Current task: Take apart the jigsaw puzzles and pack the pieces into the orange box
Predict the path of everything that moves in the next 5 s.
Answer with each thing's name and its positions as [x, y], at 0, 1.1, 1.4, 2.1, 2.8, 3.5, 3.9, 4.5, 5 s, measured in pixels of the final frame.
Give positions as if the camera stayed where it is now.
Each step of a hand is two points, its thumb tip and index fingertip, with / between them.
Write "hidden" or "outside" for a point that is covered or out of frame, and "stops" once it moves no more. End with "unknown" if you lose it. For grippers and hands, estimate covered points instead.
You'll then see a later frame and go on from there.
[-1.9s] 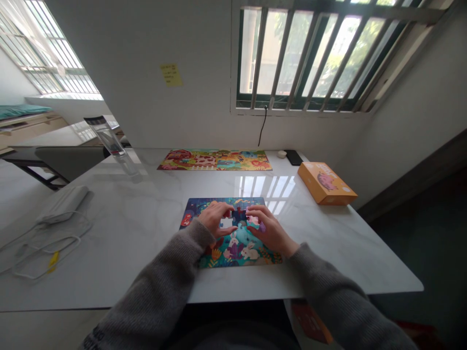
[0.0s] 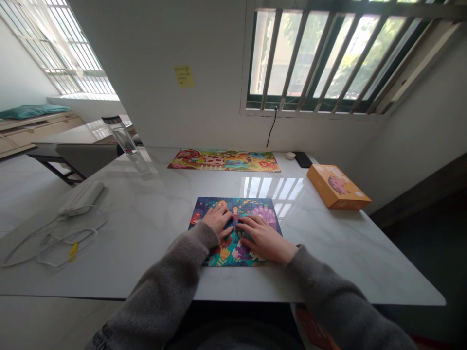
blue animal jigsaw puzzle: [235, 229] [234, 225] [235, 208] [237, 189] [236, 185] stops
left hand: [232, 228]/[232, 219] [202, 257]/[210, 246] [209, 233]/[215, 224] [215, 208]/[220, 200] [214, 204]/[218, 199] [219, 215]/[226, 212] [224, 218]/[231, 215] [216, 211]/[222, 207] [217, 209]/[220, 201]
right hand: [241, 240]/[235, 227] [270, 258]/[255, 248] [266, 233]/[254, 226] [263, 206]/[253, 203] [263, 208]/[253, 202] stops

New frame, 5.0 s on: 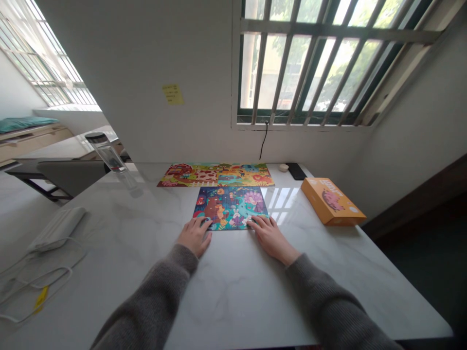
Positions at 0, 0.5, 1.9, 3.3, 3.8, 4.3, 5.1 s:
orange puzzle box: [332, 201] [332, 201] [207, 215] [172, 224] [168, 221] [142, 218] [140, 221]
left hand: [209, 233]/[213, 223] [212, 236]/[220, 231] [197, 229]/[206, 215] [137, 196]/[136, 201] [137, 211]/[137, 215] [106, 225]/[101, 223] [200, 224]/[198, 217]
right hand: [260, 232]/[248, 223] [264, 227]/[257, 216] [250, 240]/[248, 217] [250, 240]/[241, 229] [250, 241]/[242, 233] [251, 242]/[242, 233] [270, 224]/[268, 218]

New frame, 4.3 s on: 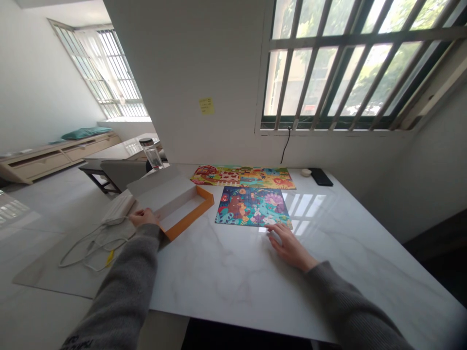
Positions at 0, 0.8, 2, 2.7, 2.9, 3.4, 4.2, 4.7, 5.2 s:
blue animal jigsaw puzzle: [252, 206] [254, 206] [245, 215] stops
stack of jigsaw pieces: hidden hidden hidden [273, 239] [271, 238] [266, 220] [247, 224] [246, 225] [252, 228]
left hand: [153, 209]/[150, 208] [224, 218]/[222, 212] [270, 252]/[270, 243] [271, 243]/[271, 238] [268, 236]/[271, 235] [269, 225]/[268, 215] [252, 226]/[248, 222] [250, 227]/[251, 222] [256, 224]/[256, 221]
right hand: [272, 237]/[264, 228] [291, 224]/[289, 219] [284, 246]/[279, 245] [280, 244]/[273, 238] [279, 238]/[275, 238] [279, 228]/[280, 232] [272, 235]/[268, 229] [264, 238]/[262, 239] [268, 232]/[256, 223]

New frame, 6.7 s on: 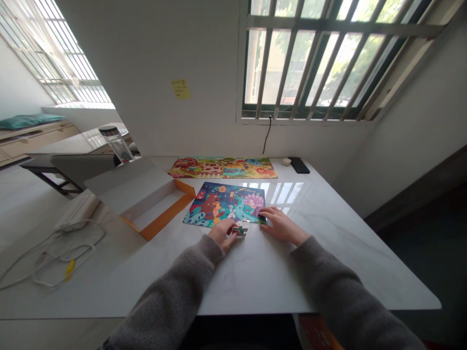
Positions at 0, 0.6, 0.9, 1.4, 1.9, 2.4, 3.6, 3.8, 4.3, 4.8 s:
stack of jigsaw pieces: [240, 230] [238, 228] [237, 225] [237, 225] [237, 224] [240, 223] [239, 234] [239, 233] [236, 227] [234, 222]
left hand: [235, 232]/[236, 232] [235, 229]/[234, 228] [235, 226]/[230, 228] [235, 225]/[230, 227] [243, 224]/[234, 225] [237, 223]/[239, 225] [234, 237]/[238, 234] [234, 236]/[237, 233] [232, 230]/[237, 221] [236, 223]/[235, 222]
right hand: [261, 224]/[257, 215] [260, 210]/[259, 208] [261, 216]/[258, 214] [264, 208]/[263, 209] [240, 224]/[242, 227] [248, 224]/[241, 217] [252, 221]/[251, 213] [251, 221]/[250, 218] [254, 211]/[247, 209] [243, 226]/[232, 214]

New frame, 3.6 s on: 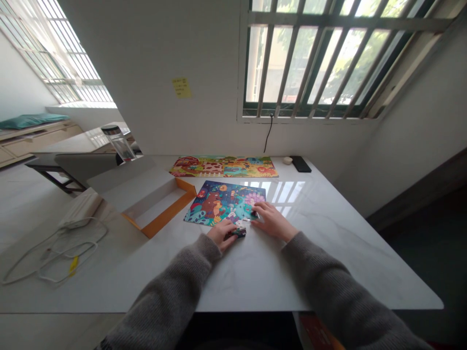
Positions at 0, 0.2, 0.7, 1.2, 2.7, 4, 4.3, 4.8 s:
stack of jigsaw pieces: [239, 232] [240, 232] [237, 226] [235, 221] [238, 232] [231, 226] [232, 222] [237, 230]
left hand: [235, 236]/[239, 233] [235, 235]/[238, 231] [232, 228]/[238, 220] [236, 221]/[236, 221] [233, 235]/[236, 231] unknown
right hand: [253, 220]/[251, 212] [252, 220]/[251, 217] [254, 211]/[247, 208] [244, 224]/[232, 212] [260, 212]/[257, 208] [232, 235]/[226, 217] [239, 228]/[231, 213] [247, 226]/[242, 224]

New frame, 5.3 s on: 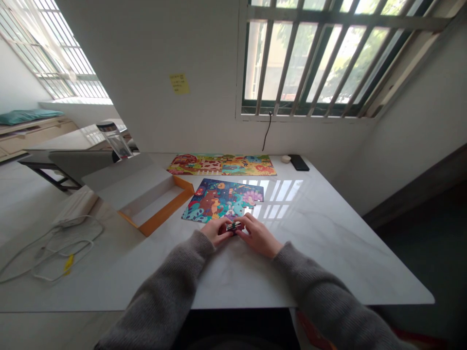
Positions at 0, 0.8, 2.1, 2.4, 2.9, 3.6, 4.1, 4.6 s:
stack of jigsaw pieces: [235, 227] [239, 232] [237, 228] [236, 228] [229, 222] [238, 233] stops
left hand: [232, 234]/[231, 229] [233, 234]/[234, 231] [233, 230]/[235, 214] [233, 231]/[237, 218] [228, 214]/[235, 234] [236, 237]/[234, 234] [224, 232]/[227, 223] [201, 229]/[205, 221]
right hand: [241, 229]/[235, 219] [247, 204]/[243, 199] [250, 199]/[250, 201] [252, 204]/[250, 204] [247, 224]/[234, 218] [243, 238]/[236, 221] [243, 238]/[240, 235] [244, 235]/[244, 236]

